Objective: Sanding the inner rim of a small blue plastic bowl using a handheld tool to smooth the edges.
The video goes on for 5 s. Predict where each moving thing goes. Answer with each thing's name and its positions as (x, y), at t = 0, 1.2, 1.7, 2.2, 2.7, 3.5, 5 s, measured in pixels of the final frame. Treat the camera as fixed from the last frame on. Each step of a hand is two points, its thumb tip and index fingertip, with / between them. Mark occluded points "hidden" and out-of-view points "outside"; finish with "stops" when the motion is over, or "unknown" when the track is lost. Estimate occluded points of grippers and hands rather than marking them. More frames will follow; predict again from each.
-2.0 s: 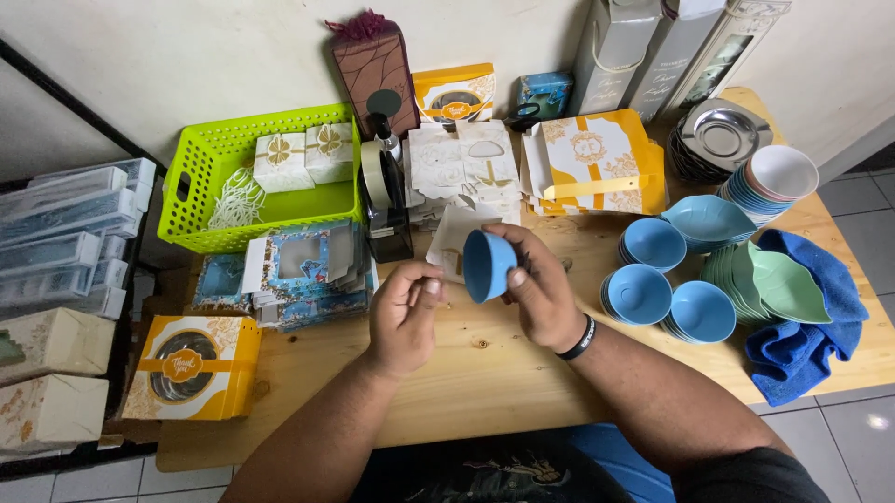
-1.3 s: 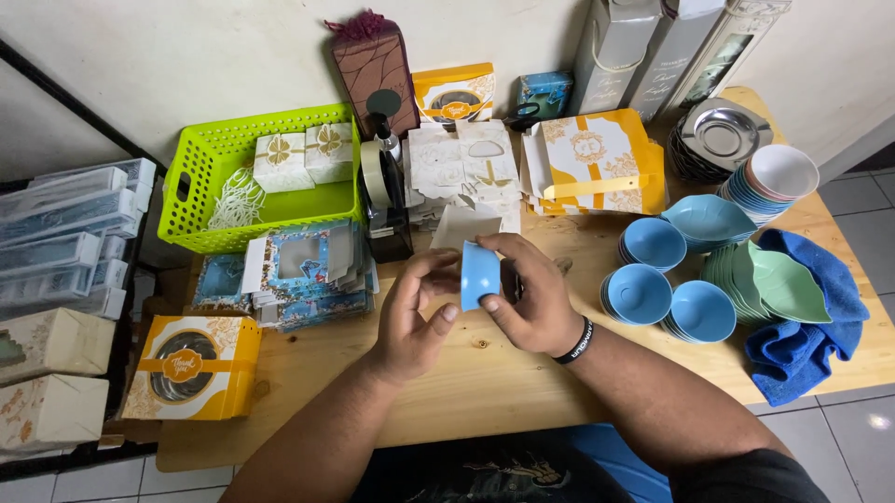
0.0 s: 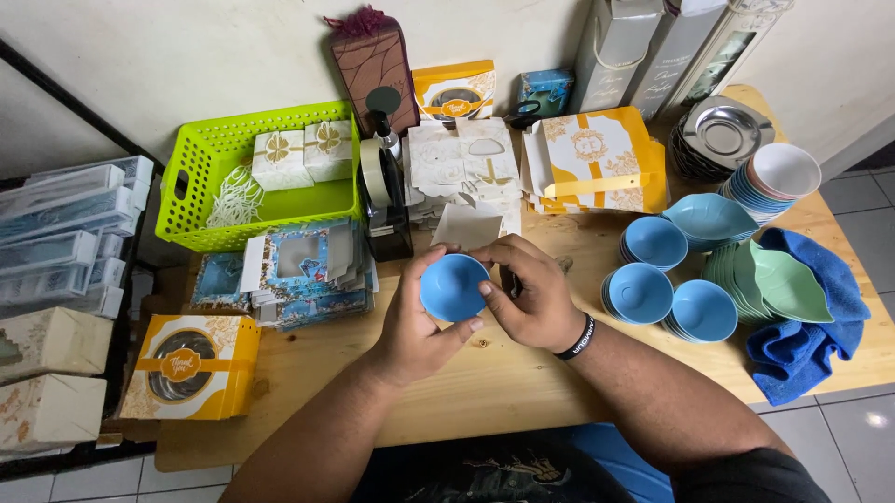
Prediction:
small black-handled metal scraping tool: (508, 281) (522, 275) (515, 284) (515, 332) (511, 298) (505, 255) (487, 275)
left hand: (477, 322)/(437, 250) (473, 328)/(454, 251) (484, 323)/(456, 256) (484, 314)/(449, 254) stops
right hand: (479, 279)/(469, 251) (495, 261)/(496, 273) (483, 277)/(476, 253) (484, 319)/(467, 305) (507, 297)/(476, 244) (507, 260)/(484, 236) (495, 273)/(463, 246)

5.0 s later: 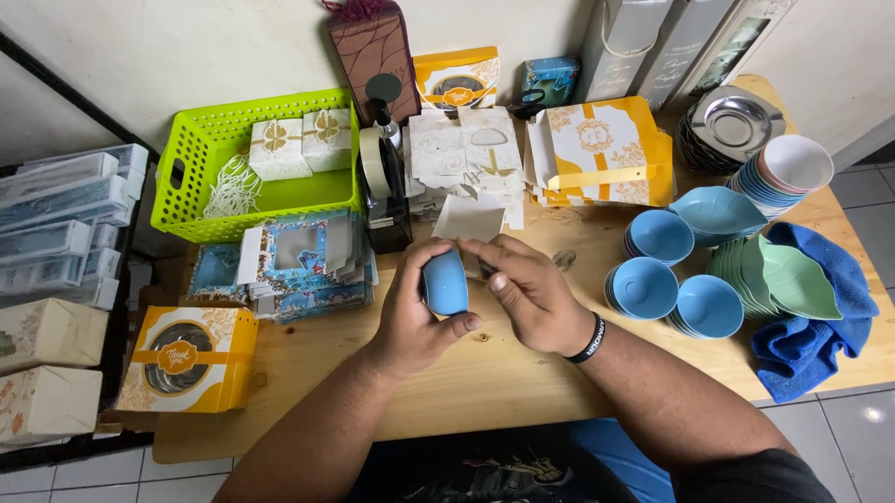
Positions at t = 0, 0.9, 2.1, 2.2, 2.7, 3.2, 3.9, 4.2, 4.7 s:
small black-handled metal scraping tool: (488, 270) (492, 290) (483, 285) (483, 284) (488, 294) (478, 289) (474, 298) (481, 285) (487, 283)
left hand: (481, 322)/(445, 249) (483, 317)/(454, 249) (479, 323)/(458, 252) (481, 323)/(461, 252) (477, 327)/(460, 246) (484, 338)/(463, 251) (441, 297)/(452, 243) (455, 302)/(457, 246) (453, 288)/(449, 244)
right hand: (496, 268)/(464, 240) (477, 291)/(448, 250) (481, 288)/(453, 272) (480, 282)/(452, 265) (477, 298)/(446, 266) (482, 290)/(443, 273) (474, 301)/(444, 275) (477, 283)/(444, 262) (478, 282)/(447, 252)

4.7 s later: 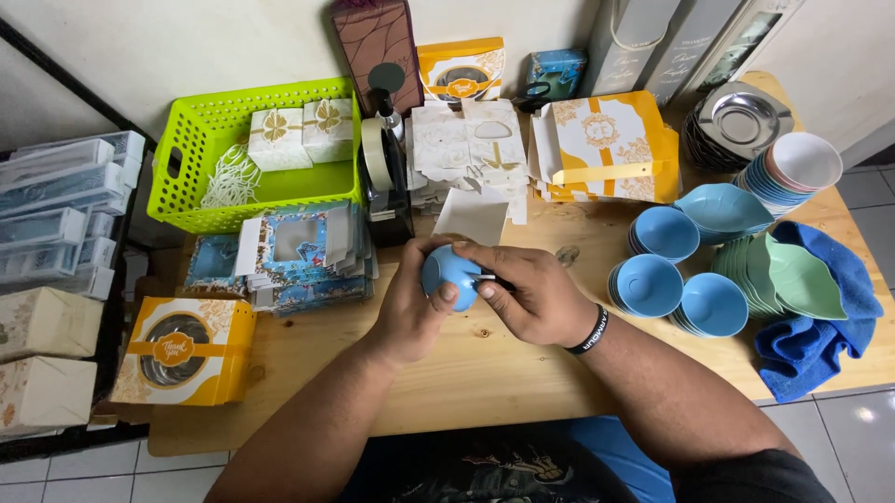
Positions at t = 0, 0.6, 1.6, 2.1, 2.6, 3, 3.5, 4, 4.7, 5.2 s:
left hand: (457, 283)/(452, 238) (453, 283)/(438, 228) (455, 280)/(438, 229) (469, 298)/(440, 238) (473, 294)/(443, 240) (475, 293)/(444, 242) (478, 292)/(442, 243) (479, 292)/(438, 238) (483, 288)/(451, 246) (479, 284)/(454, 237)

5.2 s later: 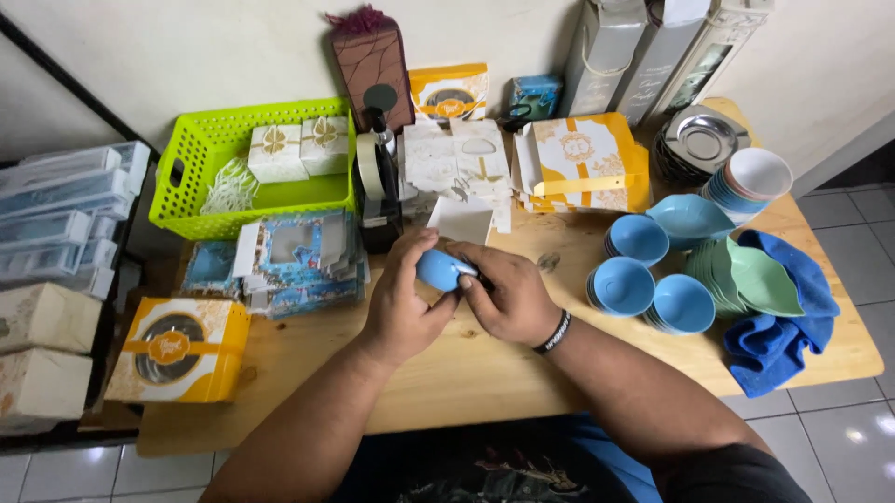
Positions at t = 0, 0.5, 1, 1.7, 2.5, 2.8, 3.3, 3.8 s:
left hand: (460, 284)/(435, 238) (455, 271)/(433, 224) (445, 272)/(429, 223) (451, 289)/(421, 227) stops

